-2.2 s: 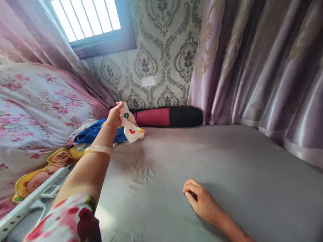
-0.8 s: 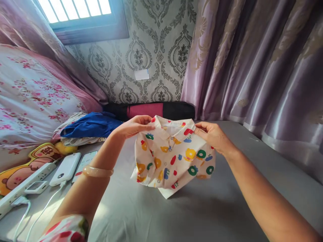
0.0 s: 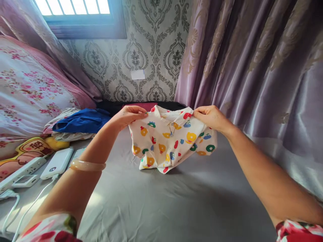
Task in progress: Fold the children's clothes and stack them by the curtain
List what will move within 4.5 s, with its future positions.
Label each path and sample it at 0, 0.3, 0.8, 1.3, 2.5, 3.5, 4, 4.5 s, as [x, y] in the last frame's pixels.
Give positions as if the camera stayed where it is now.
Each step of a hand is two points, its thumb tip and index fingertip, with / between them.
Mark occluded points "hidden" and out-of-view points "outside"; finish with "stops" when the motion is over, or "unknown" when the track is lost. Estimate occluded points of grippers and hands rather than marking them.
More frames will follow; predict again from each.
white children's shirt with colorful letter print: [170, 138] [171, 127] [169, 123] [170, 115] [168, 108] [161, 171] [164, 176] [164, 165]
left hand: [148, 116]/[146, 113] [140, 87]/[138, 86] [141, 84]/[140, 85] [148, 83]/[146, 85] [141, 81]/[143, 81] [128, 95]/[129, 98] [147, 133]/[148, 133] [149, 131]/[150, 131]
right hand: [190, 113]/[190, 118] [202, 93]/[201, 99] [197, 85]/[196, 90] [194, 82]/[193, 85] [192, 79]/[188, 80] [189, 95]/[186, 98] [179, 133]/[179, 135] [178, 132]/[176, 133]

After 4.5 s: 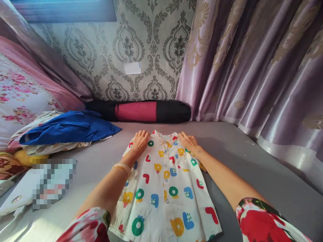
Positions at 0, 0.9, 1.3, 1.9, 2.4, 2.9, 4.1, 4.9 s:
white children's shirt with colorful letter print: [166, 182] [165, 175] [165, 173] [164, 173] [164, 174] [167, 173] [165, 173] [164, 171]
left hand: [147, 138]/[149, 137] [158, 134]/[156, 135] [155, 134]/[154, 134] [135, 139]/[131, 141] [132, 139]/[128, 138] [132, 143]/[130, 147] [151, 142]/[149, 138] [132, 168]/[128, 163]
right hand: [182, 138]/[180, 139] [175, 136]/[175, 135] [176, 135]/[176, 134] [194, 142]/[197, 142] [198, 142]/[200, 142] [202, 144]/[203, 146] [174, 143]/[175, 138] [198, 173]/[193, 165]

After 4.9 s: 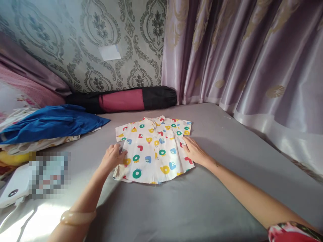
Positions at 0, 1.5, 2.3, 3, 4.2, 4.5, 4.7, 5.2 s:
left hand: [126, 150]/[122, 147] [147, 147]/[144, 139] [154, 138]/[149, 137] [158, 141]/[155, 138] [152, 139]/[138, 137] stops
right hand: [184, 145]/[180, 140] [164, 146]/[165, 137] [162, 136]/[161, 137] [157, 122]/[160, 119] [149, 114]/[149, 114] [156, 120]/[161, 116] [155, 119]/[161, 116] [141, 124]/[142, 120]

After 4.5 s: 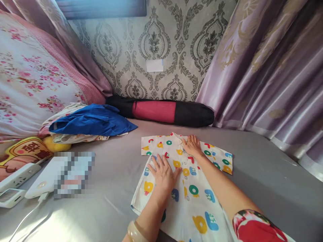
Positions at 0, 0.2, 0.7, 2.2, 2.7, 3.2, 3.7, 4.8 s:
white children's shirt with colorful letter print: [183, 179] [183, 179] [183, 179] [183, 179] [183, 179] [186, 183] stops
left hand: [179, 165]/[162, 156] [178, 166]/[162, 156] [179, 166]/[163, 155] [178, 168]/[162, 155] [180, 167]/[165, 154] [185, 172]/[175, 160] [176, 167]/[171, 160] unknown
right hand: [184, 140]/[190, 136] [184, 139]/[189, 136] [168, 141]/[169, 135] [177, 147]/[177, 140] [214, 168]/[208, 157] [230, 209]/[237, 212] [237, 213]/[241, 220] [243, 221]/[236, 217]

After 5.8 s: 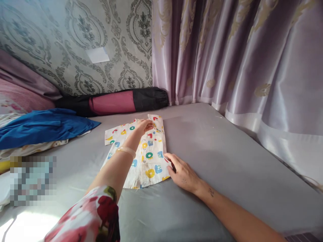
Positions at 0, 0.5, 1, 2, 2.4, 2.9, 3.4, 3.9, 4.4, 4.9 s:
left hand: [153, 122]/[152, 121] [146, 126]/[144, 124] [141, 138]/[140, 131] [130, 151]/[129, 147] [126, 148]/[128, 147] [142, 150]/[145, 144] [159, 152]/[161, 147] [159, 153]/[160, 146] [159, 153]/[160, 145] [140, 147]/[142, 144]
right hand: [171, 166]/[163, 156] [164, 177]/[157, 170] [161, 165]/[158, 152] [142, 129]/[144, 127] [143, 128]/[144, 126] [152, 125]/[150, 120] [155, 129]/[155, 129] [155, 126]/[159, 127] [149, 127]/[155, 122] [148, 127]/[156, 121]

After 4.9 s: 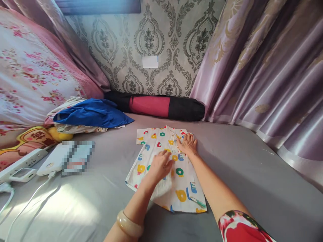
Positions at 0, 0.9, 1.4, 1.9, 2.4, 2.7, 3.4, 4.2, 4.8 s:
white children's shirt with colorful letter print: [168, 166] [163, 164] [163, 164] [168, 168] [175, 168] [175, 168] [172, 167] stops
left hand: [171, 160]/[173, 156] [141, 155]/[139, 158] [139, 156]/[140, 158] [153, 156]/[151, 159] [158, 156]/[157, 160] [157, 163]/[160, 156] [158, 164]/[160, 158] [156, 159]/[158, 155] [152, 152]/[154, 153]
right hand: [178, 138]/[186, 134] [147, 134]/[147, 135] [140, 138]/[140, 137] [163, 134]/[162, 129] [172, 144]/[173, 141] [174, 138]/[176, 138] [169, 139]/[166, 136] [157, 141]/[161, 137] [155, 134]/[158, 130]

